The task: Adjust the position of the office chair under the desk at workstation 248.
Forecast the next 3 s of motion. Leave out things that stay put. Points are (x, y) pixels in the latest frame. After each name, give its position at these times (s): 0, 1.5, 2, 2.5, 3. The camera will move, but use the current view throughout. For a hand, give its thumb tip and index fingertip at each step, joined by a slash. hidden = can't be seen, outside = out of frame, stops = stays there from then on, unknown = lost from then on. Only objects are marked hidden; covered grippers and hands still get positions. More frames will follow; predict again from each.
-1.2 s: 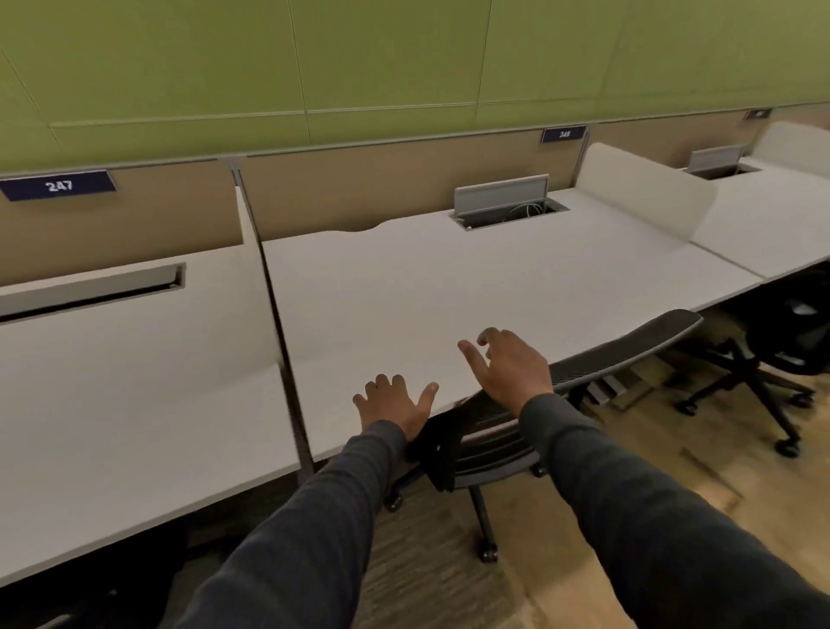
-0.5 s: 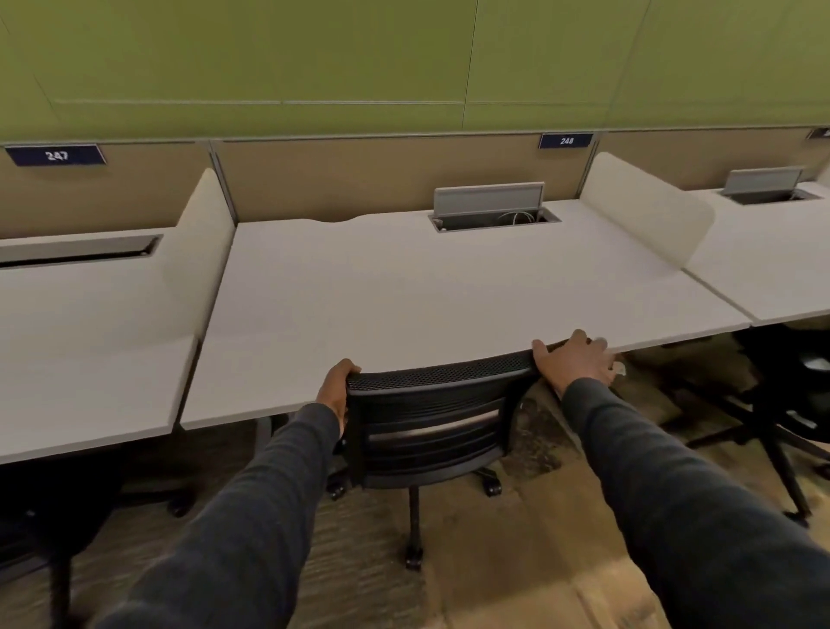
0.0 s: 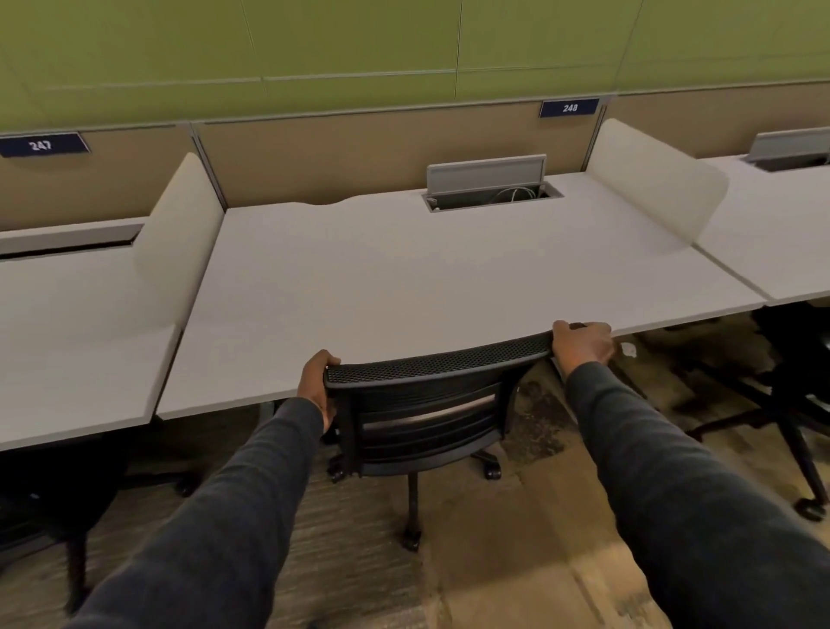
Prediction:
black mesh-back office chair: (431, 409) (512, 392) (510, 392) (512, 390) (501, 392)
left hand: (342, 365)/(342, 373) (457, 339)/(460, 346) (455, 340)/(461, 345) (456, 344)/(466, 352) (421, 367)/(435, 382)
right hand: (561, 321)/(581, 329) (657, 298)/(683, 305) (656, 300)/(682, 307) (663, 300)/(682, 306) (641, 334)/(634, 354)

